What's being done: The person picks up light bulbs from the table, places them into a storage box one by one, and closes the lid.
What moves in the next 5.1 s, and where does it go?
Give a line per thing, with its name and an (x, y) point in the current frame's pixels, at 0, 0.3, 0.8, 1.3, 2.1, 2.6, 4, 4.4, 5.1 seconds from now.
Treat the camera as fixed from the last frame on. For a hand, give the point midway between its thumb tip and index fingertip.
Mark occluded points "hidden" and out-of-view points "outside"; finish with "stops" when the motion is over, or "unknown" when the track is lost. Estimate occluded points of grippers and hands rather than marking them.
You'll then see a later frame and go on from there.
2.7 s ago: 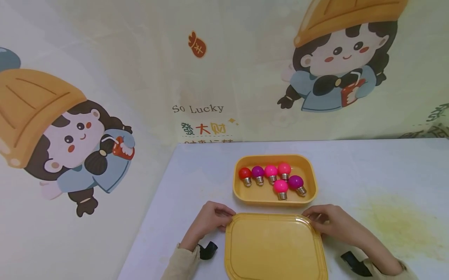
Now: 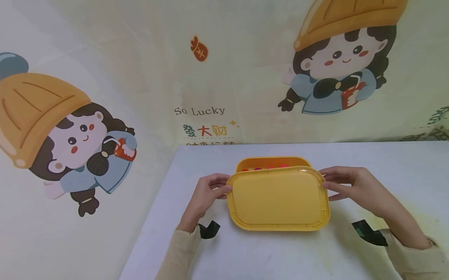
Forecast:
yellow plastic box lid: (278, 198) (279, 193) (276, 184) (277, 176) (276, 172) (275, 172) (276, 173) stops
left hand: (232, 185) (234, 182) (232, 177) (230, 171) (229, 169) (228, 169) (229, 170) (230, 170) (232, 177)
right hand: (322, 182) (324, 178) (325, 173) (331, 172) (326, 171) (323, 171) (320, 172) (320, 175) (317, 175)

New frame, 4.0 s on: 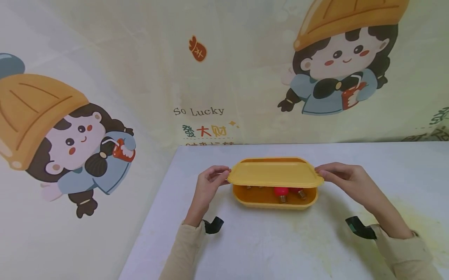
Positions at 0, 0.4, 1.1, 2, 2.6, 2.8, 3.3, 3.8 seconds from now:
left hand: (229, 171) (230, 170) (232, 178) (234, 181) stops

